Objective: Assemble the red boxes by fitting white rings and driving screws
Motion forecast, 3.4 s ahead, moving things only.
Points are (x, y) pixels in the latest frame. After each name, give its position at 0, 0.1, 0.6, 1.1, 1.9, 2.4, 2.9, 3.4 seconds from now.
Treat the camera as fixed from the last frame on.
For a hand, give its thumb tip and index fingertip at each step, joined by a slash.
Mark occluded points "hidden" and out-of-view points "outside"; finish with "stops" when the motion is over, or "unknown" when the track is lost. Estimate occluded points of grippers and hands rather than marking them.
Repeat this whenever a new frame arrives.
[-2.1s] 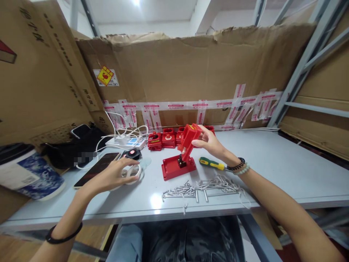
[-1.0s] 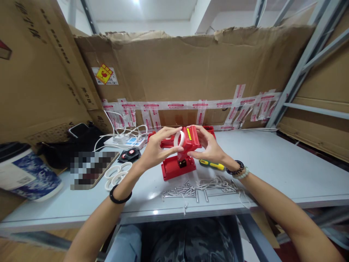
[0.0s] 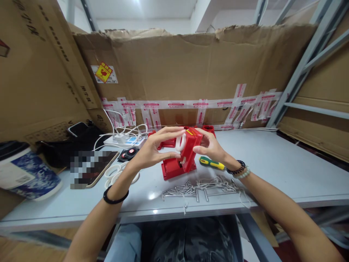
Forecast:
red box cover: (190, 147) (189, 146) (187, 141) (190, 148) (183, 147) (194, 149) (197, 148) (196, 150)
left hand: (181, 155)/(185, 130) (181, 151)/(184, 127) (181, 140)/(180, 136) (183, 151)/(186, 128) (177, 134)/(175, 144) (182, 151)/(189, 135) (181, 151)/(190, 137) (186, 154)/(189, 135)
right hand: (191, 152)/(186, 133) (191, 151)/(187, 132) (186, 159)/(188, 128) (192, 147)/(187, 134) (186, 153)/(184, 135) (195, 137)/(186, 140) (196, 128)/(186, 140) (195, 132)/(183, 145)

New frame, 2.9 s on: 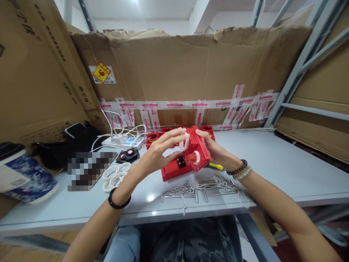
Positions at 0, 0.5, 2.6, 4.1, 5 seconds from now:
red box cover: (196, 148) (196, 151) (200, 155) (178, 143) (179, 146)
white plastic ring: (185, 142) (184, 146) (188, 152) (179, 133) (183, 138)
left hand: (181, 151)/(189, 137) (185, 155)/(188, 136) (181, 157)/(196, 156) (170, 138)/(180, 135) (165, 140)/(184, 146)
right hand: (196, 129)/(186, 141) (194, 133)/(182, 145) (195, 136)/(187, 158) (192, 145)/(189, 132) (195, 146)/(197, 140)

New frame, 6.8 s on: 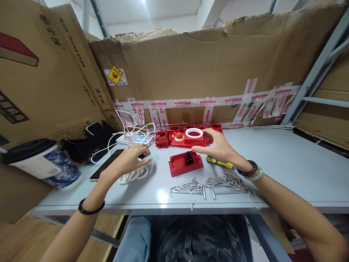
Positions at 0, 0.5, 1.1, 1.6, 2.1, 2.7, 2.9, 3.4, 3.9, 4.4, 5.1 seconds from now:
red box cover: (189, 138) (190, 136) (197, 130) (194, 133) (192, 134) (192, 134) (194, 131) stops
white plastic ring: (194, 132) (195, 130) (202, 122) (199, 126) (197, 127) (197, 127) (199, 125) (202, 122) (201, 124) stops
black square part with red center: hidden (143, 150) (180, 145) (189, 154) stops
clear round disc: hidden (152, 158) hidden hidden hidden (149, 159) (154, 153) (185, 148) (187, 151) stops
left hand: (153, 159)/(150, 155) (146, 152)/(144, 147) (185, 153)/(182, 143) (194, 161)/(191, 151) (162, 151)/(160, 149) (152, 165)/(149, 159) (161, 159)/(159, 152) (187, 154)/(187, 147) (191, 155)/(192, 150) stops
right hand: (192, 148)/(198, 134) (193, 145)/(200, 129) (197, 138)/(203, 125) (195, 141)/(201, 127) (195, 142)/(200, 128) (195, 142)/(200, 127) (196, 140)/(202, 125) (198, 138)/(204, 123) (198, 139)/(204, 124) stops

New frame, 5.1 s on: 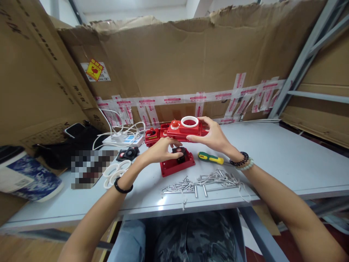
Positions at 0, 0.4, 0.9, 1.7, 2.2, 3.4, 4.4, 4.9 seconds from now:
red box cover: (185, 129) (184, 130) (174, 145) (176, 156) (176, 155) (176, 157) stops
white plastic ring: (190, 122) (189, 122) (177, 139) (180, 149) (179, 149) (178, 151) stops
left hand: (182, 155)/(182, 149) (182, 155)/(182, 146) (175, 154)/(171, 134) (181, 165)/(179, 144) (181, 165)/(179, 145) (181, 169)/(178, 148) stops
right hand: (187, 138)/(193, 121) (187, 139)/(192, 122) (180, 155)/(178, 136) (183, 164)/(177, 152) (186, 163)/(176, 152) (185, 165)/(181, 156) (181, 164)/(174, 158) (184, 168)/(172, 159)

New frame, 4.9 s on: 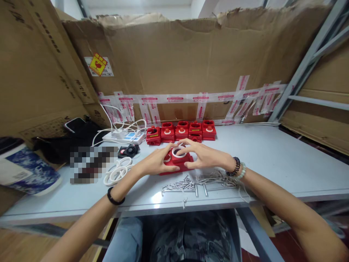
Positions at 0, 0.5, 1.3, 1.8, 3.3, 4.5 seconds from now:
green and yellow screwdriver: hidden (212, 158) (201, 147) (201, 147) (205, 142) (210, 130)
small silver screw: hidden hidden hidden hidden (187, 173) (186, 146)
right hand: (186, 167)/(175, 158) (206, 165)/(204, 153) (196, 138)/(200, 140) (197, 141)/(198, 142) (203, 132)/(206, 135) (211, 123)/(213, 126)

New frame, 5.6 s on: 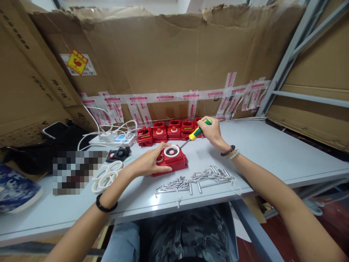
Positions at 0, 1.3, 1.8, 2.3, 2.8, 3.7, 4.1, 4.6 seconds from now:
green and yellow screwdriver: (199, 130) (178, 125) (176, 124) (176, 125) (176, 124) (176, 126) (177, 126) (179, 125)
right hand: (199, 122)/(201, 125) (171, 116)/(169, 112) (167, 119)/(171, 116) (172, 119)/(167, 113) (171, 118)/(167, 114) (171, 122)/(168, 117) (170, 121)/(167, 115) (169, 118)/(174, 116)

